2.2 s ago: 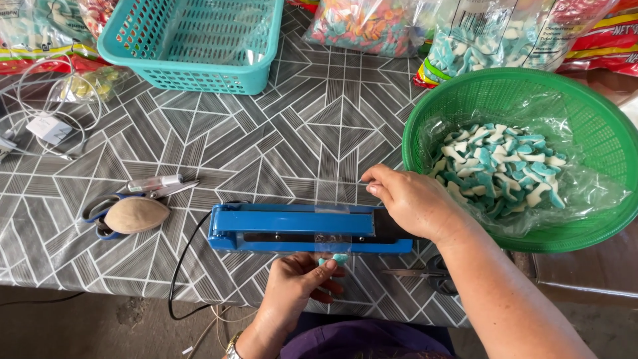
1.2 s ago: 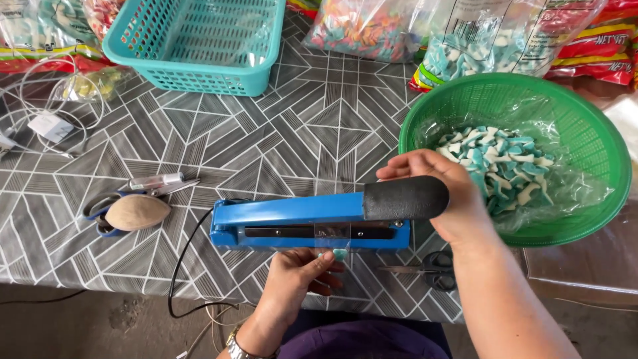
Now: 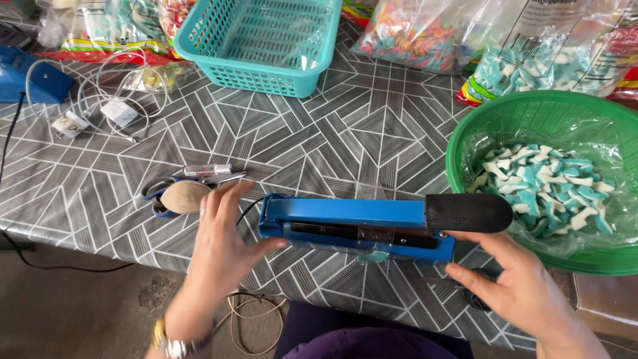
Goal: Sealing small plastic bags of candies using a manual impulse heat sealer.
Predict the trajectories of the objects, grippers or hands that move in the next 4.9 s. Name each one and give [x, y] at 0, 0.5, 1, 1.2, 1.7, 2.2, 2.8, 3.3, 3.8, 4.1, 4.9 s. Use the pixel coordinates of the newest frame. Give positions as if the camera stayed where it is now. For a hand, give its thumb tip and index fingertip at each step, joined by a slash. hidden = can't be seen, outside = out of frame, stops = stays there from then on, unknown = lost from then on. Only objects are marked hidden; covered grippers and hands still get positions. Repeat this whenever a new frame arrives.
narrow clear plastic candy bag: [375, 233] [375, 233] [375, 233] [375, 233] [375, 233] [378, 228] [381, 255] [384, 272] [391, 260] [398, 257] [422, 268]
left hand: [286, 246]/[258, 199] [281, 245]/[278, 199] [281, 242]/[275, 197] [282, 233]/[275, 190] [337, 272]/[323, 252] [355, 241]/[362, 237] [361, 238]/[374, 224] [380, 237]/[382, 246] [382, 239]/[391, 235] [387, 241]/[395, 236] [416, 250]/[421, 245]
right hand: [453, 271]/[453, 229] [443, 284]/[437, 250] [433, 269]/[462, 246] [437, 266]/[463, 243] [391, 273]/[387, 247] [387, 234]/[376, 236] [387, 278]/[382, 281] [399, 310]/[393, 312] [407, 299]/[407, 301] [414, 295]/[420, 291] [538, 222]/[536, 207]

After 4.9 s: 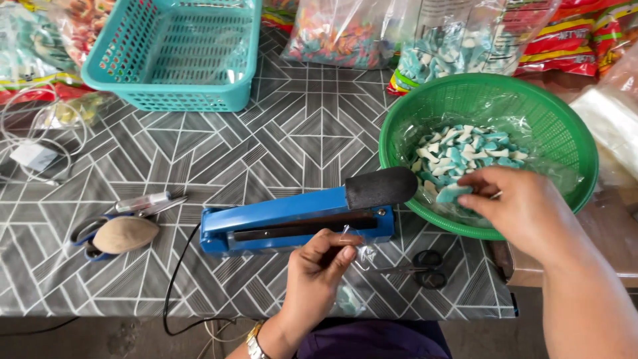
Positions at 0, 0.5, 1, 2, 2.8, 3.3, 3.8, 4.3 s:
narrow clear plastic candy bag: [357, 267] [346, 277] [352, 274] [350, 289] [356, 270] [365, 267] [352, 277] [337, 255]
blue and white gummy shark: [453, 192] [380, 243] [391, 241] hidden [350, 287] [363, 284] [370, 298] [354, 278]
left hand: [352, 250]/[358, 243] [354, 267]/[367, 251] [351, 266]/[361, 241] [366, 315]/[366, 269] [357, 303]/[361, 272] [356, 293]/[361, 295] [361, 296]/[360, 287] [340, 266]/[338, 267]
right hand: [461, 202]/[459, 188] [396, 244]/[393, 230] [396, 243]/[396, 227] [372, 282]/[368, 279] [375, 249]/[376, 257] [371, 269]/[375, 240] [352, 276]/[351, 272] [345, 289]/[346, 263]

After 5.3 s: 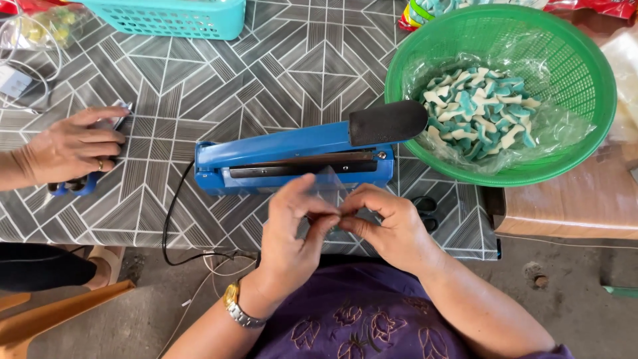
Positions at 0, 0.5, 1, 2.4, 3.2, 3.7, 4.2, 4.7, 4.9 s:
blue impulse heat sealer: [295, 156] [295, 156] [295, 156] [292, 165] [293, 165] [293, 166] [268, 166] [282, 158] [281, 149]
narrow clear plastic candy bag: [330, 195] [340, 202] [338, 200] [314, 181] [313, 183] [316, 180] [295, 178] [307, 175] [315, 159]
blue and white gummy shark: hidden hidden [337, 191] [314, 174] [313, 177] [315, 175] [295, 177] [307, 173] [313, 160]
left hand: [335, 216]/[306, 176] [328, 223]/[302, 178] [335, 221]/[337, 201] [312, 196]/[313, 183] [310, 199]/[310, 184] [327, 198]/[323, 185] [299, 183]/[301, 193] [312, 184]/[312, 192] [318, 179]/[317, 172]
right hand: [336, 225]/[338, 213] [336, 217]/[336, 208] [355, 183]/[381, 171] [337, 105]/[347, 89] [340, 110]/[345, 97] [347, 109]/[348, 104] [324, 108]/[325, 117] [340, 108]/[339, 121] [349, 91]/[354, 103]

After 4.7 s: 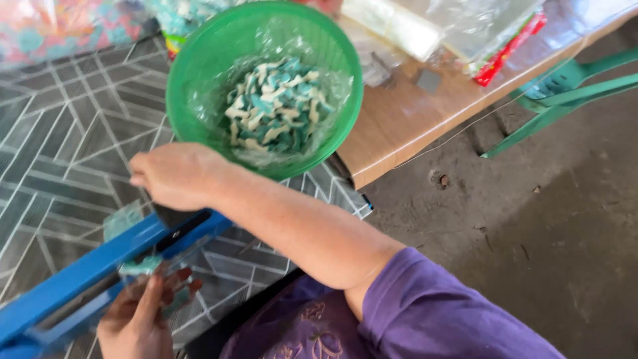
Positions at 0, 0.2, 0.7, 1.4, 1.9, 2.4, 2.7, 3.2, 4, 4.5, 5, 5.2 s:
blue impulse heat sealer: [105, 267] [96, 260] [142, 243] [111, 260] [111, 262] [111, 262] [111, 262] [111, 262] [111, 262] [112, 266] [125, 263] [123, 263]
narrow clear plastic candy bag: [143, 267] [140, 248] [150, 258] [143, 269] [142, 268] [141, 264] [138, 266] [142, 269] [146, 270] [147, 271] [138, 279] [133, 282]
blue and white gummy shark: [142, 265] [138, 249] [149, 254] [141, 267] [136, 269] [135, 267] [134, 267] [134, 267] [146, 271] [150, 274] [139, 283] [134, 285]
left hand: [153, 273]/[164, 277] [155, 265]/[155, 255] [163, 259]/[169, 249] [150, 273]/[168, 266] [149, 270]/[168, 264] [142, 270]/[165, 271] [142, 269]/[163, 269] [142, 267]/[163, 270] [153, 280]/[169, 276] [159, 283]/[173, 280] [156, 281]/[173, 283] [154, 282]/[169, 288]
right hand: [134, 182]/[150, 190] [127, 163]/[150, 166] [161, 160]/[172, 158] [173, 121]/[153, 154] [132, 249]/[129, 220] [121, 255]/[112, 212] [150, 240]/[135, 204] [173, 235]/[134, 247] [162, 166]/[162, 151] [86, 196]/[121, 174] [122, 186]/[140, 177] [120, 185]/[137, 177]

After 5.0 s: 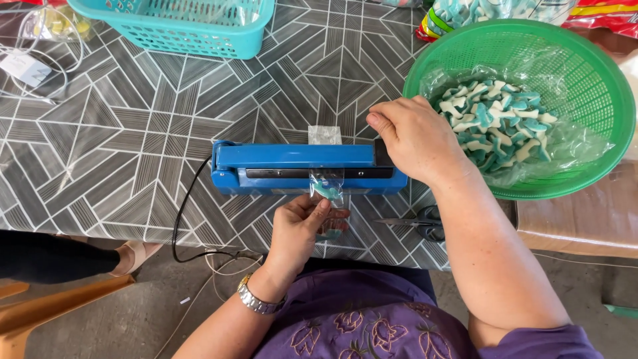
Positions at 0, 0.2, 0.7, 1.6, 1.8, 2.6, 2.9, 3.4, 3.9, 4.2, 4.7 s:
narrow clear plastic candy bag: [327, 186] [327, 187] [328, 186] [328, 184] [330, 184] [331, 186] [331, 187] [331, 187] [331, 187] [331, 186] [340, 190]
blue and white gummy shark: [326, 190] [326, 190] [326, 190] [326, 190] [327, 191] [326, 189] [328, 190] [328, 189] [328, 191] [329, 190] [337, 198]
right hand: [370, 113]/[372, 114] [371, 111]/[372, 113] [373, 117]/[373, 119] [379, 124]/[374, 133] [381, 125]/[375, 133] [390, 129]/[380, 138] [398, 117]/[388, 120] [457, 114]/[422, 123] [340, 207]/[346, 161] [323, 217]/[324, 164] [340, 211]/[343, 164]

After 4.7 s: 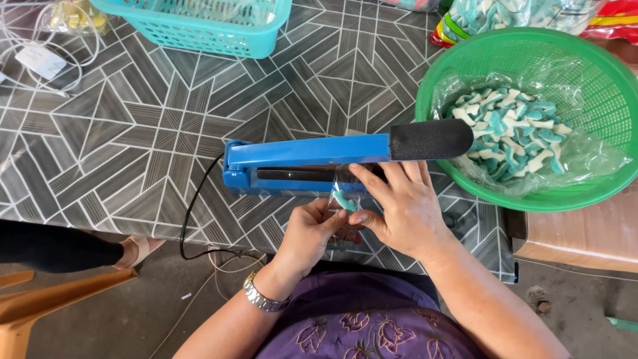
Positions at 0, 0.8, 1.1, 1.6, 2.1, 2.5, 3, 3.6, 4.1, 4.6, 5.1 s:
narrow clear plastic candy bag: [348, 193] [342, 193] [340, 190] [340, 189] [336, 185] stops
blue and white gummy shark: [345, 201] [340, 200] [339, 195] [338, 195] stops
left hand: [355, 211]/[357, 210] [342, 211]/[346, 218] [342, 205]/[346, 214] [341, 205]/[345, 211] [260, 205]/[234, 182] [249, 186]/[238, 135] [252, 186]/[235, 140] [250, 184]/[236, 137] [253, 199]/[237, 136] [252, 186]/[236, 140] [253, 183]/[236, 139]
right hand: [349, 215]/[352, 168] [437, 173]/[433, 161] [371, 94]/[389, 80] [383, 114]/[384, 104] [384, 119]/[384, 114] [383, 117]/[383, 114] [382, 117]/[383, 114] [382, 117]/[383, 115] [383, 114]/[388, 109] [396, 89]/[405, 80] [486, 53]/[466, 55]

